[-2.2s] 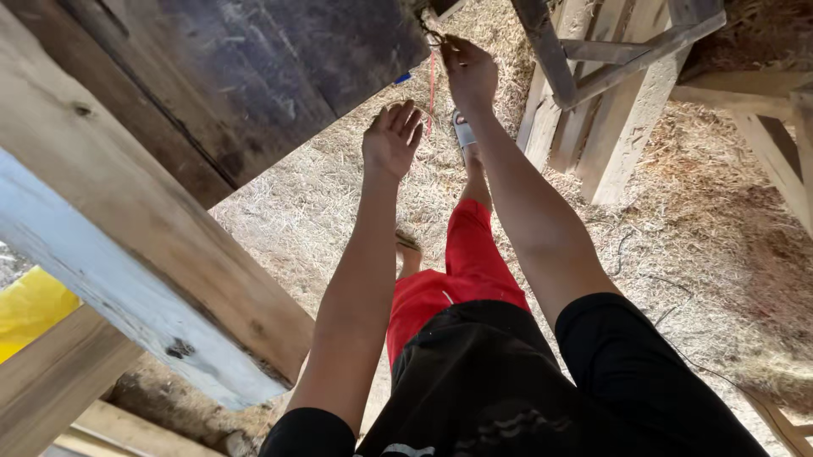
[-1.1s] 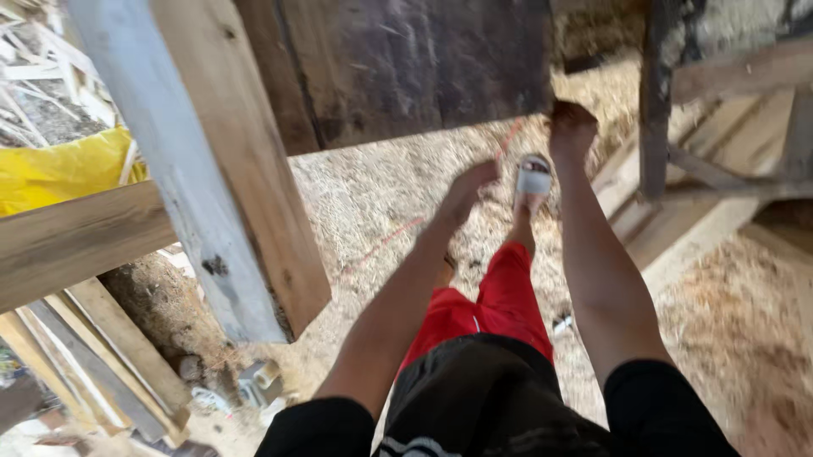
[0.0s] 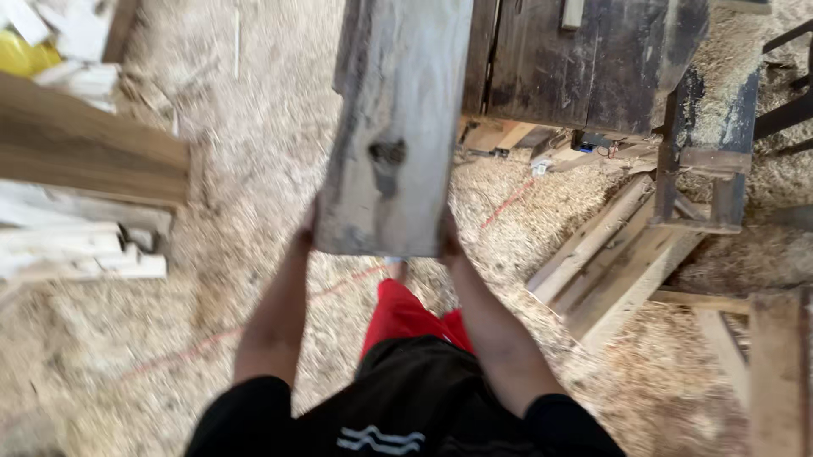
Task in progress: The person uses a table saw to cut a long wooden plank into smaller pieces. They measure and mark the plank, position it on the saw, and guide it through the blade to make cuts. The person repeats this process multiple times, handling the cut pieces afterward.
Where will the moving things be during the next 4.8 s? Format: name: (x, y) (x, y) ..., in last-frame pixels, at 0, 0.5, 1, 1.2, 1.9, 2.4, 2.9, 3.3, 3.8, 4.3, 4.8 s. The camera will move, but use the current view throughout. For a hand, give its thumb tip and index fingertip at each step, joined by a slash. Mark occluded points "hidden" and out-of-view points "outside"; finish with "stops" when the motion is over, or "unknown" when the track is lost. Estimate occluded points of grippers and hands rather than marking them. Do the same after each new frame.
long thick grey wooden plank with a knot: (400, 89) (446, 181) (446, 249) (458, 254) (445, 352) (448, 322) (457, 307) (457, 292) (458, 270) (467, 246) (477, 217)
left hand: (326, 185)/(356, 194) (366, 295)/(397, 296) (367, 359)/(395, 355) (380, 386)/(405, 381) outside (363, 434)/(381, 426) (369, 425)/(382, 410) (371, 407)/(389, 396) (374, 384)/(390, 377) (384, 366)/(397, 356) (395, 338)/(407, 331)
right hand: (438, 196)/(420, 186) (486, 301)/(462, 289) (493, 359)/(471, 346) (508, 387)/(487, 374) outside (483, 444)/(461, 441) (478, 436)/(468, 423) (488, 418)/(466, 415) (484, 400)/(467, 395) (493, 382)/(472, 379) (505, 355)/(479, 356)

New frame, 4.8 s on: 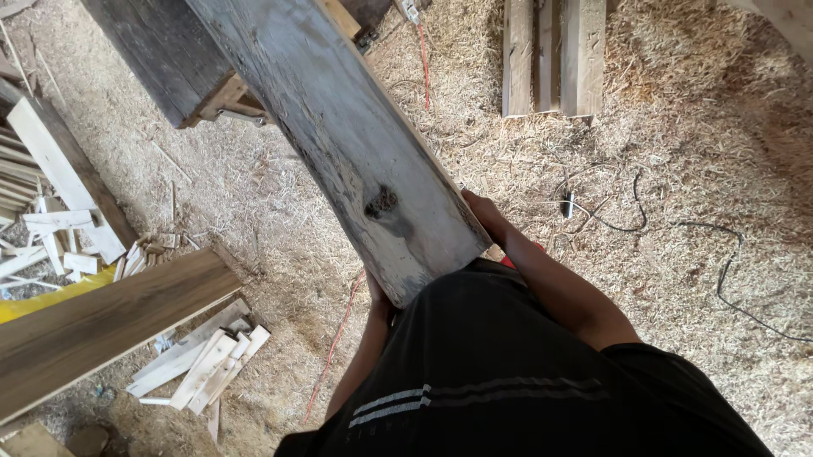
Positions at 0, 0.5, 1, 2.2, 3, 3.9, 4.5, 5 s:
long thick grey wooden plank with a knot: (328, 114) (314, 94) (332, 115) (309, 81) (296, 66) (281, 42) (276, 34) (256, 3)
left hand: (361, 253)/(382, 240) (362, 249)/(381, 235) (360, 255)/(375, 243) (337, 219)/(361, 212) (322, 199)/(346, 193) (296, 172)/(321, 176) (292, 164)/(317, 171) (292, 164)/(332, 166)
right hand: (462, 188)/(455, 207) (456, 180)/(443, 205) (463, 183)/(459, 205) (439, 148)/(437, 174) (426, 130)/(423, 154) (418, 118)/(417, 142) (414, 111)/(414, 138) (403, 89)/(399, 114)

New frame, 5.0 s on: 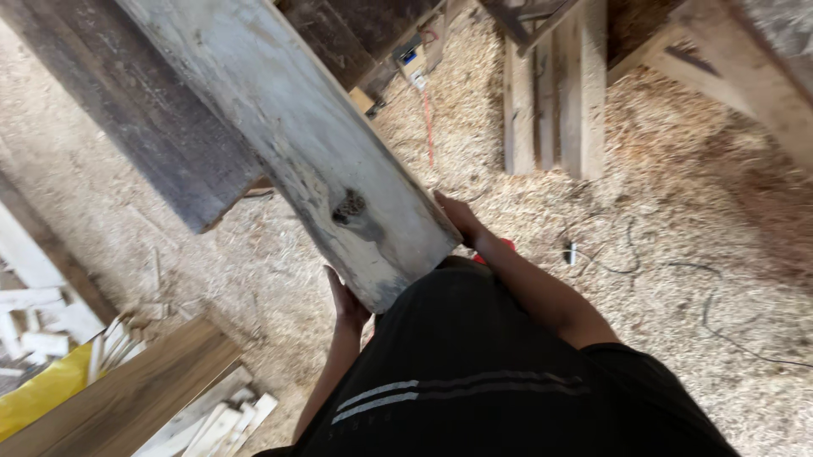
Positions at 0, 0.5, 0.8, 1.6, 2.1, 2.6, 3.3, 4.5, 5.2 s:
long thick grey wooden plank with a knot: (280, 114) (252, 89) (283, 125) (288, 133) (287, 128) (271, 118) (249, 87) (217, 49) (194, 19)
left hand: (325, 268)/(359, 258) (333, 251)/(359, 234) (332, 265)/(357, 248) (324, 259)/(346, 243) (316, 252)/(338, 236) (309, 237)/(328, 224) (274, 213)/(295, 214) (245, 171)/(268, 177) (232, 148)/(262, 155)
right hand: (435, 190)/(427, 208) (427, 179)/(421, 194) (428, 185)/(421, 208) (427, 182)/(422, 202) (420, 175)/(420, 195) (409, 166)/(406, 177) (394, 141)/(393, 166) (344, 107)/(349, 103) (314, 81)/(327, 69)

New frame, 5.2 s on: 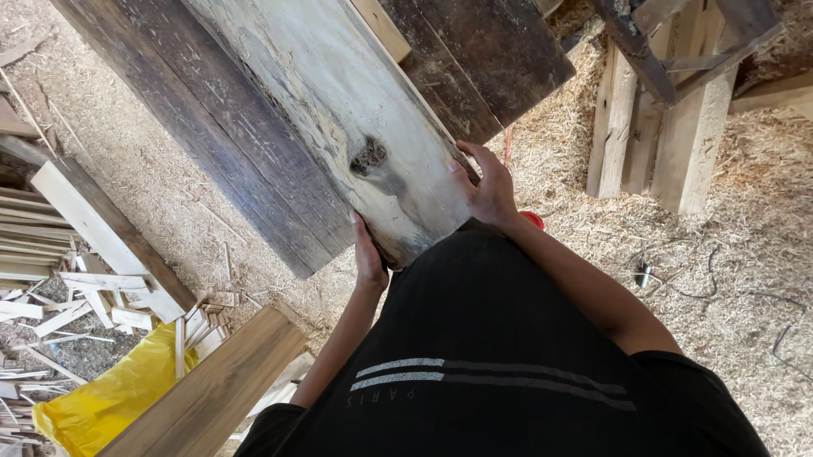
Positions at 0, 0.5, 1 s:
long thick grey wooden plank with a knot: (324, 89) (303, 62) (280, 26)
left hand: (353, 216)/(369, 208) (340, 199)/(347, 196) (323, 181)/(333, 178)
right hand: (452, 165)/(461, 145) (437, 145)/(446, 125) (420, 125)/(430, 106)

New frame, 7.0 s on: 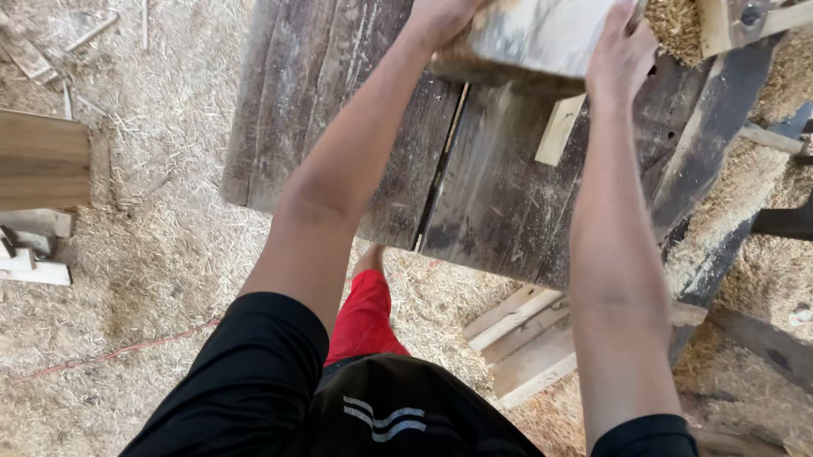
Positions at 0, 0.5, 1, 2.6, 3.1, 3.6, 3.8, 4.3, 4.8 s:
long thick grey wooden plank with a knot: (540, 32) (470, 184) (439, 276) (439, 191) (374, 137) (416, 190) (443, 226) (492, 281) (497, 383)
right hand: outside/(633, 14) (514, 234)/(514, 239) (447, 403)/(457, 383) (546, 350)/(583, 356) (570, 398)/(610, 377) unknown

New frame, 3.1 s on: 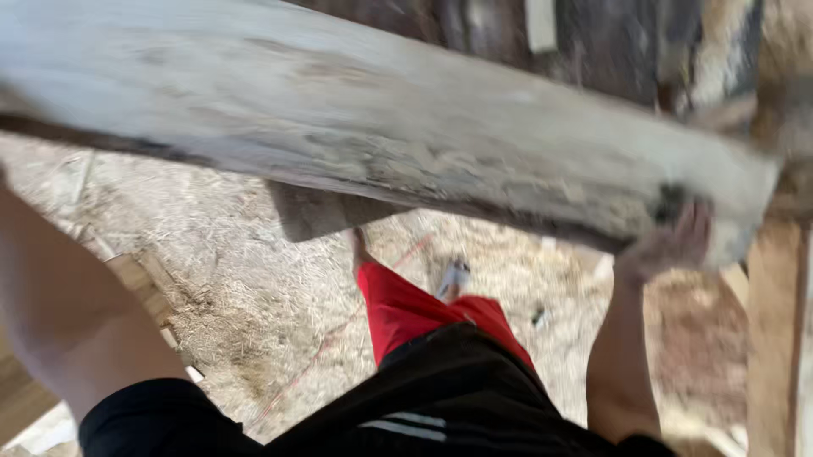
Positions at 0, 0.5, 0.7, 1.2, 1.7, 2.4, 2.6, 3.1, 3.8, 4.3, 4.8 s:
long thick grey wooden plank with a knot: (381, 121) (432, 145) (475, 162) (546, 184) (597, 264) (549, 319) (549, 335) (578, 395) (526, 361) (511, 397) (495, 379)
left hand: outside (115, 238)/(101, 260) (190, 304)/(180, 320) (247, 326)/(215, 320) (384, 397)/(380, 414) (458, 409)/(456, 396) (470, 413)/(472, 399) outside (477, 442)/(495, 431) outside outside/(475, 450)

